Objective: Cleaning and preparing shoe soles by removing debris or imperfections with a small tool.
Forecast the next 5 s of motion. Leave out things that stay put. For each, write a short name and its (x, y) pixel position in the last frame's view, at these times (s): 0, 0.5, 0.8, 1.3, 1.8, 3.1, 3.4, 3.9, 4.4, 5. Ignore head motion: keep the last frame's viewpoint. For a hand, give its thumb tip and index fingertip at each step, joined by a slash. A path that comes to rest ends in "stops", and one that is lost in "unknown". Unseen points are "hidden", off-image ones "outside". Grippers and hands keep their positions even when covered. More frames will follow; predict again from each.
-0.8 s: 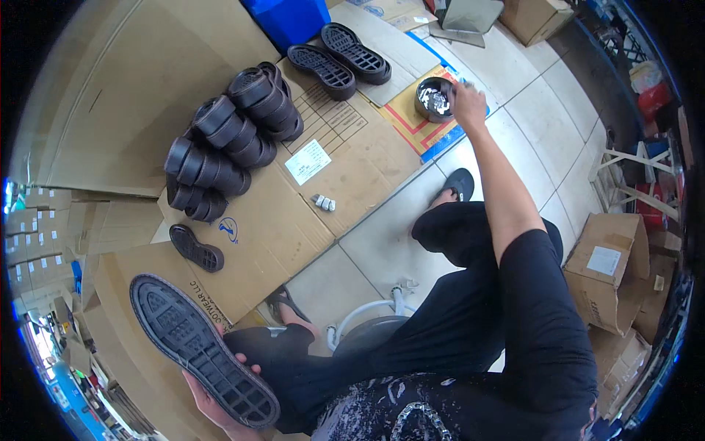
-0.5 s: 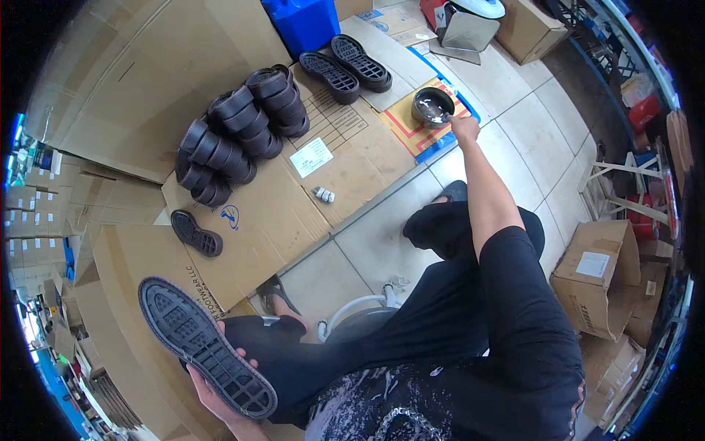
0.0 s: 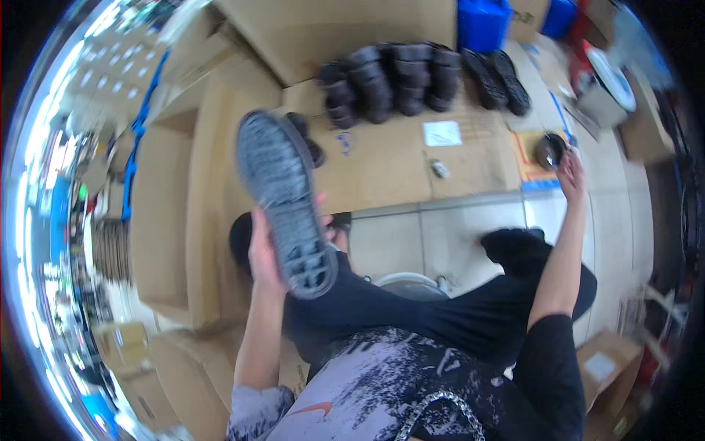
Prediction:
dark brown shoe sole with grid pattern: (286, 204) (276, 206) (276, 216) (269, 217) (236, 212) (248, 211) (250, 208) (273, 209) (292, 203) (291, 82)
small metal-handled brush: (572, 144) (311, 148) (246, 160) (233, 197) (280, 288) (287, 255) (294, 288) (287, 233) (313, 216) (407, 174)
left hand: (250, 213)/(294, 194) (243, 221)/(292, 201) (244, 233)/(289, 217) (244, 231)/(281, 219) (209, 221)/(243, 188) (220, 221)/(261, 197) (224, 218)/(263, 190) (250, 213)/(284, 195) (268, 202)/(297, 195) (281, 76)/(287, 85)
right hand: (565, 156)/(559, 154) (335, 157)/(322, 160) (252, 166)/(256, 172) (243, 205)/(253, 202) (291, 297)/(295, 284) (317, 266)/(303, 248) (306, 293)/(296, 279) (300, 246)/(292, 233) (325, 226)/(322, 211) (415, 184)/(417, 170)

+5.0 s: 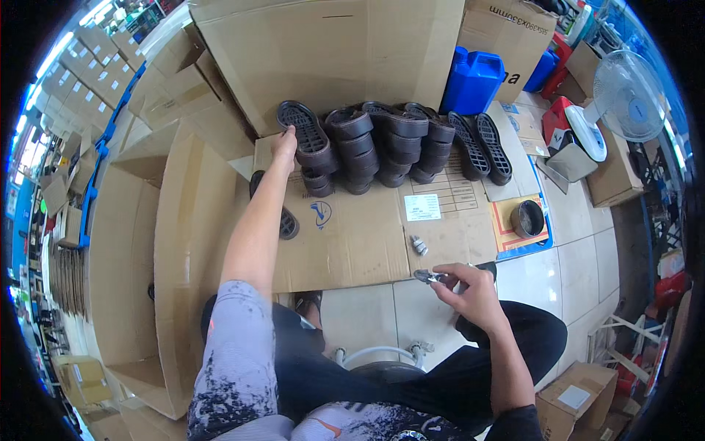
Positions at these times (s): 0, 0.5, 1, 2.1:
dark brown shoe sole with grid pattern: (305, 132) (312, 153) stops
small metal-handled brush: (431, 276) (416, 261) (433, 202) (447, 218)
left hand: (295, 124)/(300, 133) (263, 129)/(269, 136) (168, 428)/(174, 436) (200, 422)/(204, 417)
right hand: (439, 289)/(441, 272) (430, 270)/(430, 254) (442, 201)/(432, 203) (454, 223)/(444, 216)

